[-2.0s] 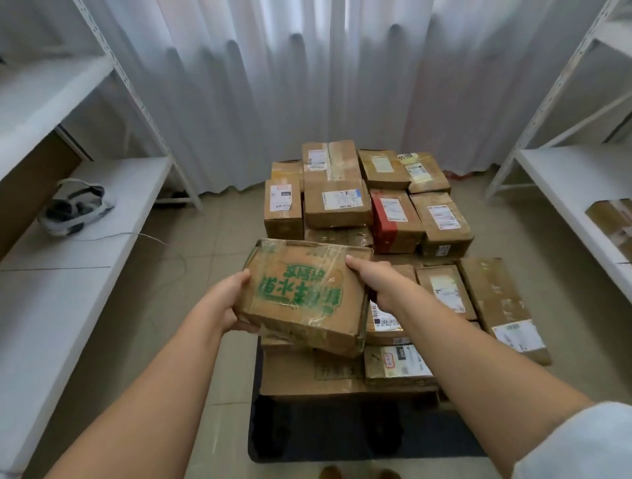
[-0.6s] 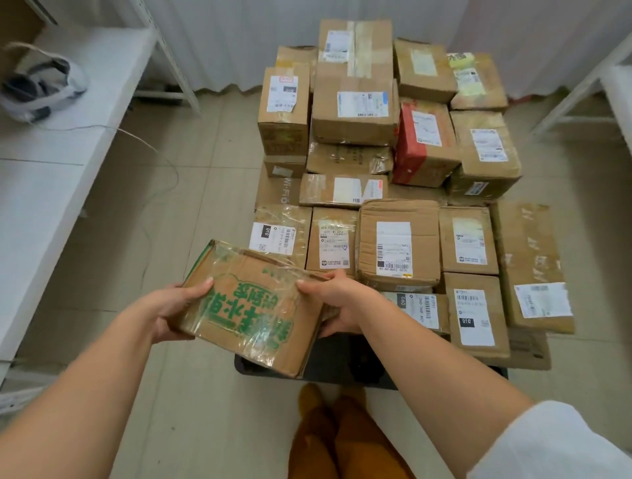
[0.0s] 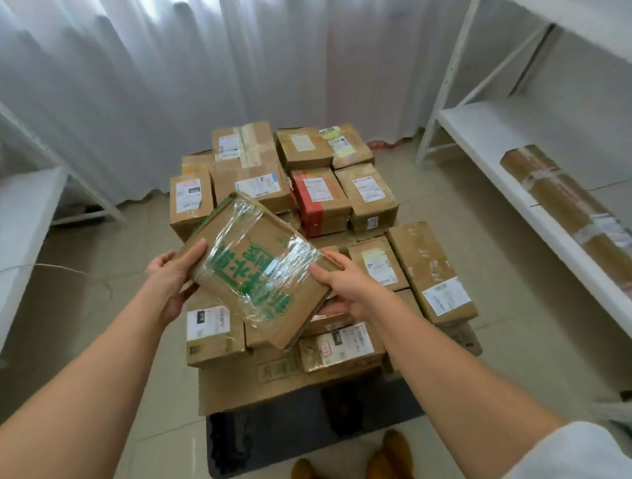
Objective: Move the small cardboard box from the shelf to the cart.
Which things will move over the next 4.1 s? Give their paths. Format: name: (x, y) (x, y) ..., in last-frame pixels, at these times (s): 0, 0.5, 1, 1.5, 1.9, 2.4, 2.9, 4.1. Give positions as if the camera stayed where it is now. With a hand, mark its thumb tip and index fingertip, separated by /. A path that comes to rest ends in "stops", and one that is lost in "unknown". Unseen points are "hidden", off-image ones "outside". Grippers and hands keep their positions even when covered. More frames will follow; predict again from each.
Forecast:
cardboard box with green print: (260, 269) (405, 222) (390, 254) (377, 259) (382, 256) (380, 257) (374, 258) (374, 258)
left hand: (209, 242)/(185, 249) (384, 224)/(374, 223) (377, 264)/(355, 258) (376, 276)/(350, 269) (375, 273)/(347, 260) (377, 277)/(348, 267) (368, 276)/(348, 266) (366, 278)/(342, 262)
right hand: (307, 269)/(321, 254) (440, 236)/(450, 237) (417, 268)/(424, 272) (404, 274)/(409, 277) (408, 273)/(412, 277) (408, 272)/(417, 274) (403, 271)/(410, 273) (401, 272)/(411, 274)

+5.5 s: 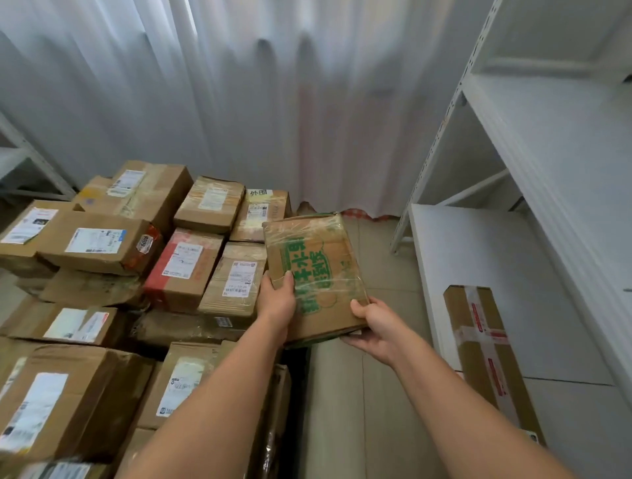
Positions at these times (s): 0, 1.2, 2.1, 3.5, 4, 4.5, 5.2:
cardboard box with green print: (314, 278) (211, 224) (202, 231) (259, 183) (256, 181) (252, 169) (244, 152)
left hand: (287, 270)/(278, 269) (190, 228)/(195, 246) (166, 242)/(168, 254) (236, 191)/(221, 202) (229, 189)/(222, 199) (192, 182)/(193, 189) (162, 168)/(172, 173)
right hand: (348, 307)/(352, 300) (238, 204)/(245, 208) (235, 210)/(231, 212) (276, 188)/(278, 192) (269, 185)/(282, 191) (259, 169)/(265, 175) (255, 144)/(249, 148)

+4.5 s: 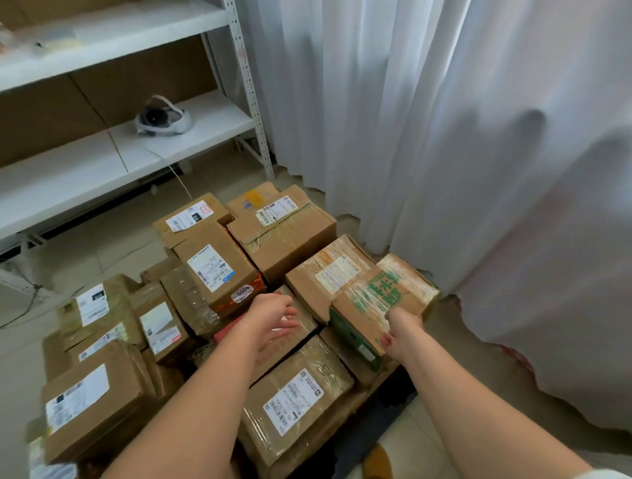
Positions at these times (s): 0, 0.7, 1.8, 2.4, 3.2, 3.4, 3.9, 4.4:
cardboard box with green print: (383, 304) (376, 315) stops
left hand: (291, 303)/(292, 304) (181, 398)/(203, 390) unknown
right hand: (389, 316)/(397, 318) outside/(315, 462) unknown

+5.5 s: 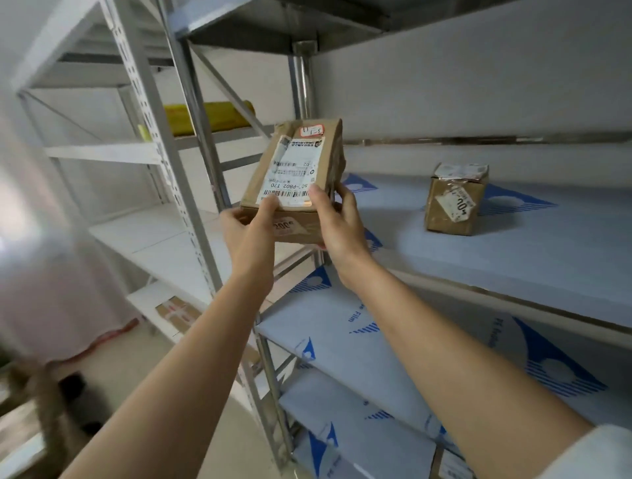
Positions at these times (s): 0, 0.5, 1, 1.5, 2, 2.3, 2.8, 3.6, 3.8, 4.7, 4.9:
small cardboard box with white label and red sticker: (295, 180) (157, 235) (3, 297) outside outside outside outside outside outside outside outside
left hand: (274, 196)/(258, 205) (145, 225)/(166, 236) outside/(17, 296) outside outside outside outside outside outside outside outside
right hand: (308, 188)/(322, 181) (190, 234)/(189, 229) (32, 275)/(35, 279) outside outside outside outside outside outside outside outside

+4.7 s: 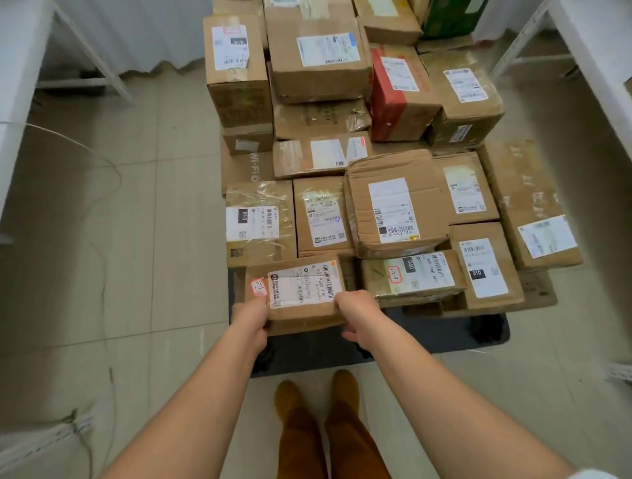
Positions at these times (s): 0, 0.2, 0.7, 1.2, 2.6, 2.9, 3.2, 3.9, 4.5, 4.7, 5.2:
small cardboard box with white label and red sticker: (299, 292) (305, 294) (318, 290) (319, 288) hidden hidden hidden hidden hidden hidden hidden
left hand: (263, 292)/(265, 296) (274, 294)/(273, 298) (292, 302)/(288, 299) (281, 312)/(282, 306) unknown
right hand: (337, 302)/(343, 297) (339, 307)/(345, 301) (346, 302)/(353, 302) (351, 302)/(355, 303) unknown

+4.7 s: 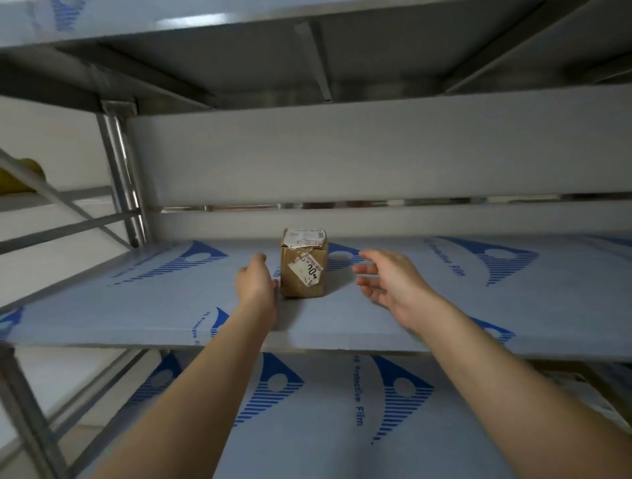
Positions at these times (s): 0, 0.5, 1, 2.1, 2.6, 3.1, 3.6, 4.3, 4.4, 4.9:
left hand: (263, 256)/(266, 264) (274, 243)/(278, 248) (278, 245)/(283, 252) (614, 383)/(609, 371) outside outside outside outside outside outside
right hand: (363, 253)/(357, 256) (338, 249)/(332, 253) (342, 244)/(330, 254) outside outside outside outside outside outside outside

